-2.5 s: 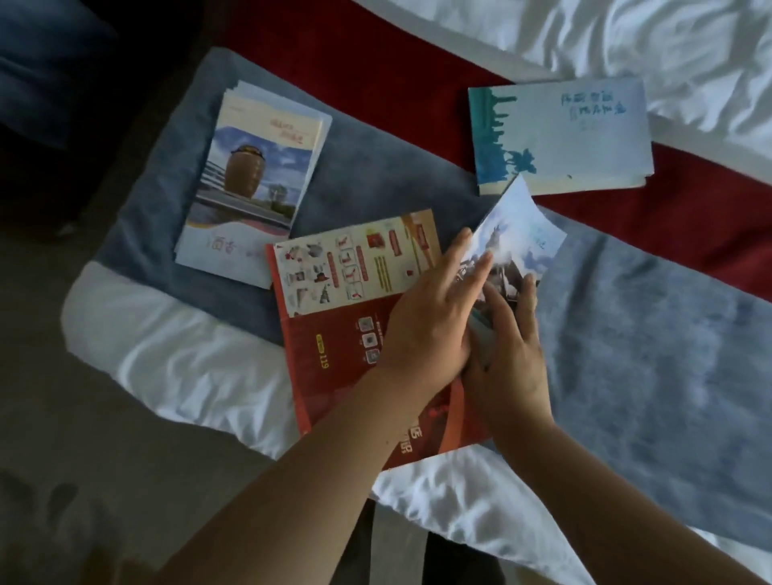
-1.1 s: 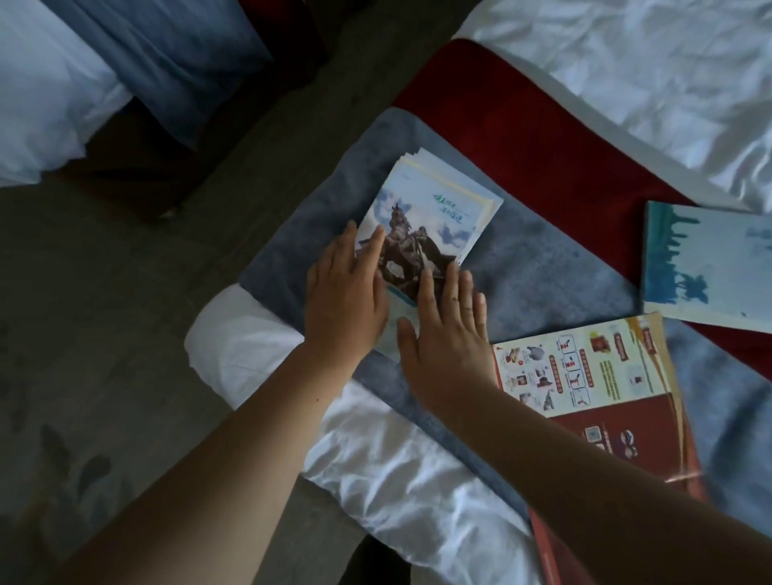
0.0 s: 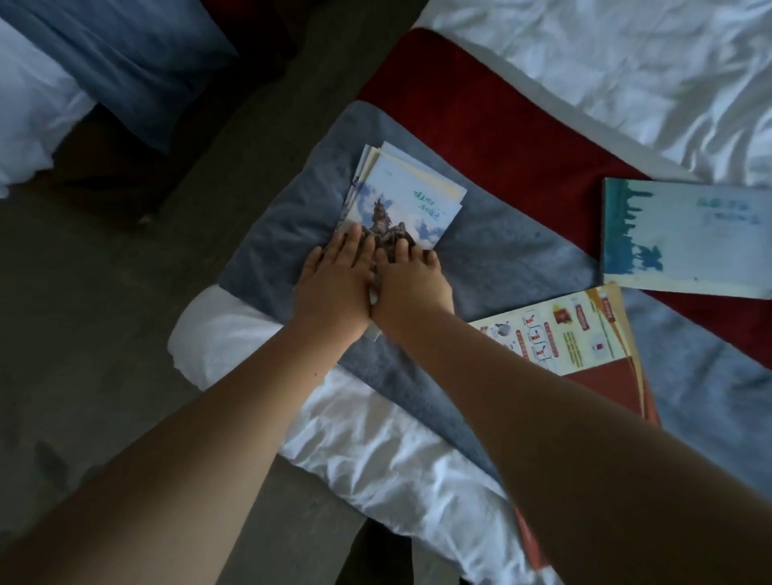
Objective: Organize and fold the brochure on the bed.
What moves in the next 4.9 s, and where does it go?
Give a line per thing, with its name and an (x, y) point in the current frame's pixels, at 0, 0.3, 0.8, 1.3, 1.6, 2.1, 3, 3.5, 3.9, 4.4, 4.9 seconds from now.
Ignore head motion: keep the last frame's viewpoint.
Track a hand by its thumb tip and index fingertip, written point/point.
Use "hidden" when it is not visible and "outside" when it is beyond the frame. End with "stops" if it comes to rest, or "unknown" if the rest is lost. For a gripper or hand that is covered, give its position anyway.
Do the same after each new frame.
red fire safety brochure: (567, 422) (567, 422) outside outside outside outside outside outside (717, 509) (679, 507) (626, 491)
left hand: (374, 275)/(367, 229) (402, 283)/(385, 235) (579, 415)/(586, 368) (652, 476)/(653, 429) (647, 475)/(645, 421) (700, 492)/(671, 413) (708, 496)/(720, 436) (567, 437)/(581, 387) (574, 446)/(562, 391) (579, 448)/(554, 383) (543, 455)/(529, 398)
right hand: (373, 279)/(380, 235) (421, 331)/(412, 270) (588, 474)/(597, 422) (620, 506)/(613, 450) (746, 518)/outside (735, 521)/outside (721, 525)/(743, 469) (632, 476)/(666, 425) (597, 452)/(639, 412) (592, 453)/(608, 398) (577, 463)/(608, 415)

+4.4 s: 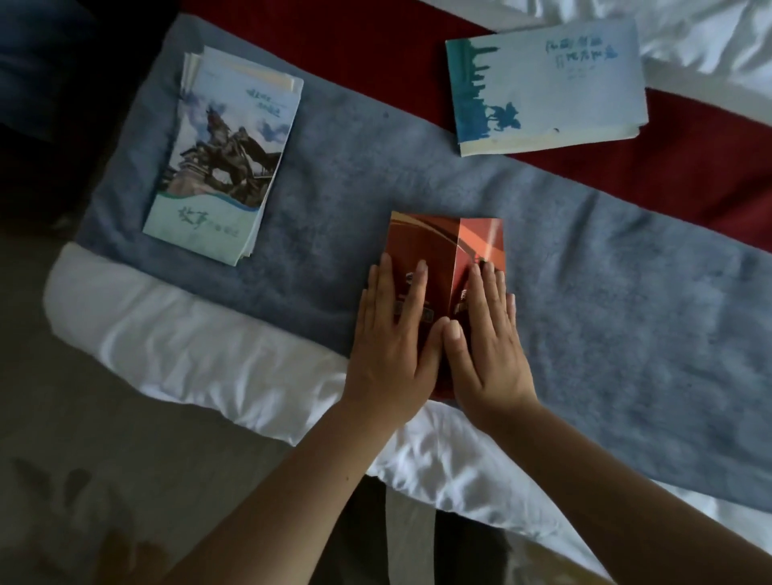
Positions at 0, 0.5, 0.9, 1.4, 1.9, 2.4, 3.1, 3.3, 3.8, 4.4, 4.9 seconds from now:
red fire safety brochure: (444, 308) (437, 309) (421, 307) (382, 302) (390, 309) (361, 309) (342, 303) (346, 302) (244, 198) (224, 162) (239, 163)
left hand: (442, 318)/(418, 263) (424, 340)/(403, 287) (421, 342)/(388, 280) (369, 333)/(348, 273) (374, 326)/(375, 279) (371, 334)/(363, 299) (291, 314)/(285, 266) (326, 340)/(319, 293) (196, 223)/(211, 171) (202, 180)/(212, 150) (210, 181)/(215, 149)
right hand: (453, 319)/(477, 268) (453, 337)/(490, 289) (438, 343)/(459, 286) (379, 320)/(394, 266) (374, 331)/(380, 285) (371, 330)/(400, 272) (333, 334)/(337, 291) (332, 338)/(332, 291) (230, 242)/(234, 191) (220, 188)/(227, 147) (229, 192)/(239, 144)

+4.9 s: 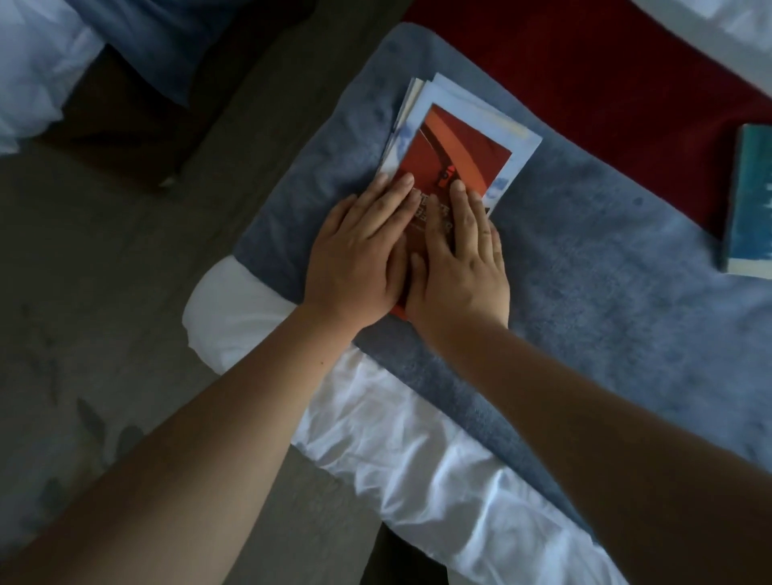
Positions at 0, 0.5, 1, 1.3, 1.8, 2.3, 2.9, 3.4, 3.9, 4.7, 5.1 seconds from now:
white and teal booklet: (753, 201) (753, 201) (741, 201) (731, 188) (730, 334) (729, 341) (731, 340) (697, 327) (423, 211) (439, 220) (544, 279)
left hand: (399, 229)/(410, 190) (469, 221)/(432, 151) outside outside outside outside (759, 369)/outside outside/(769, 259) (418, 203)/(393, 135) (420, 203)/(382, 161) (553, 285)/(518, 235)
right hand: (418, 247)/(439, 191) (500, 269)/(472, 192) outside outside outside outside outside outside (496, 245)/(528, 207) (472, 238)/(538, 157) (613, 320)/(668, 232)

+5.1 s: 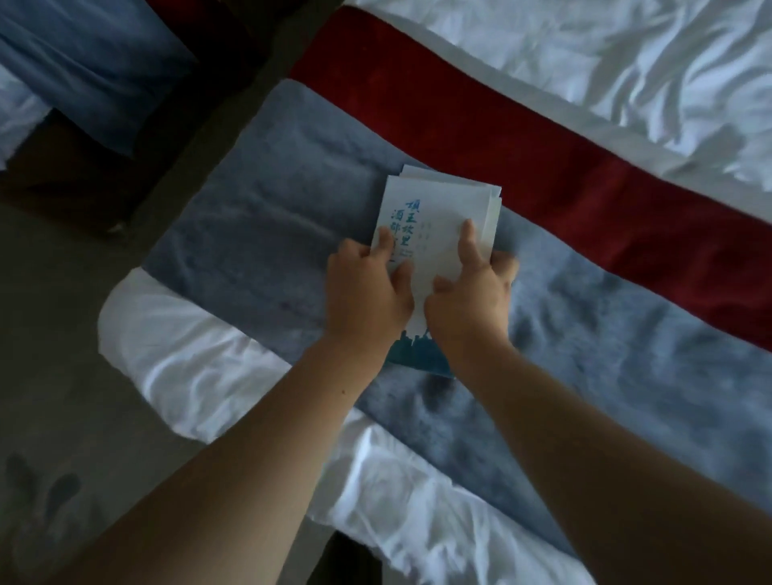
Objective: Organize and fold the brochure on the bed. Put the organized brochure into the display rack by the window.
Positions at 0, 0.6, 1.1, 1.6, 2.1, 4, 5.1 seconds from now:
white and teal booklet: (433, 275) (708, 429) (690, 429) (695, 424) (692, 431) hidden hidden
left hand: (405, 264)/(379, 229) (668, 417)/(663, 364) (676, 445)/(681, 385) (666, 428)/(691, 376) (683, 409)/(672, 347) unknown
right hand: (449, 286)/(476, 213) (730, 462)/(744, 398) (678, 455)/(710, 409) (694, 451)/(713, 402) (705, 440)/(758, 405) unknown

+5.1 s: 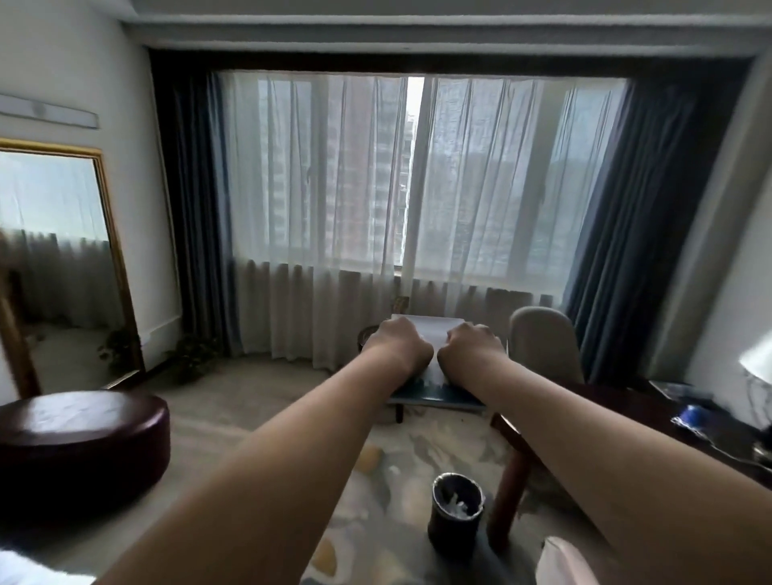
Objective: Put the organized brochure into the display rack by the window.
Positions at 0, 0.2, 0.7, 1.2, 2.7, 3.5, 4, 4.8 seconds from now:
white and teal booklet: (434, 364) (457, 344) (454, 307) (436, 279) (394, 251) (398, 273) (393, 313) (391, 344)
left hand: (415, 340)/(405, 344) (437, 323)/(430, 329) (442, 288)/(436, 293) (427, 265)/(423, 267) (390, 246)/(388, 245) (395, 268)/(393, 265) (389, 311)/(388, 308) (386, 346)/(386, 341)
right hand: (452, 349)/(455, 343) (474, 331)/(472, 329) (465, 296)/(462, 297) (443, 270)/(441, 274) (400, 247)/(398, 248) (402, 271)/(403, 267) (396, 311)/(397, 310) (392, 342)/(394, 340)

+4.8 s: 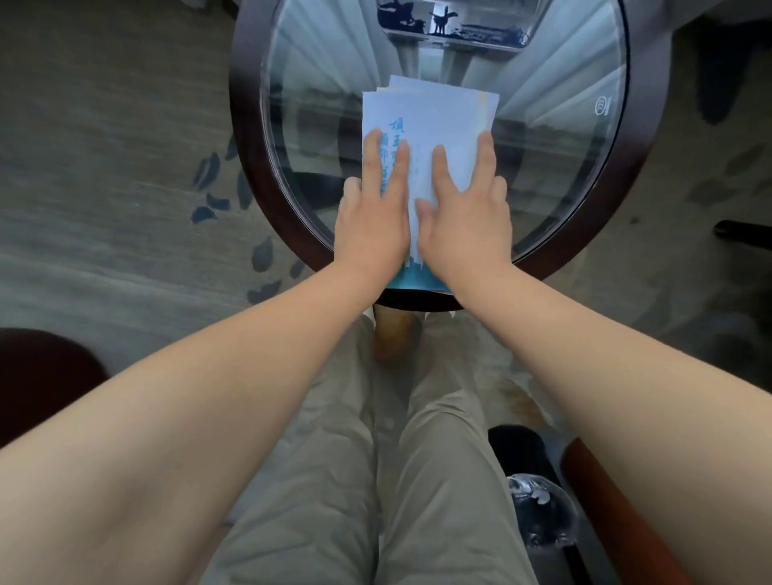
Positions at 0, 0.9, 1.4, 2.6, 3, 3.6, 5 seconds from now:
white and teal booklet: (422, 193) (417, 196) (457, 167) hidden hidden outside outside
left hand: (392, 202)/(390, 144) (381, 191)/(341, 115) (417, 168)/(399, 113) unknown
right hand: (426, 197)/(443, 143) (436, 208)/(439, 151) (496, 181)/(495, 117) unknown

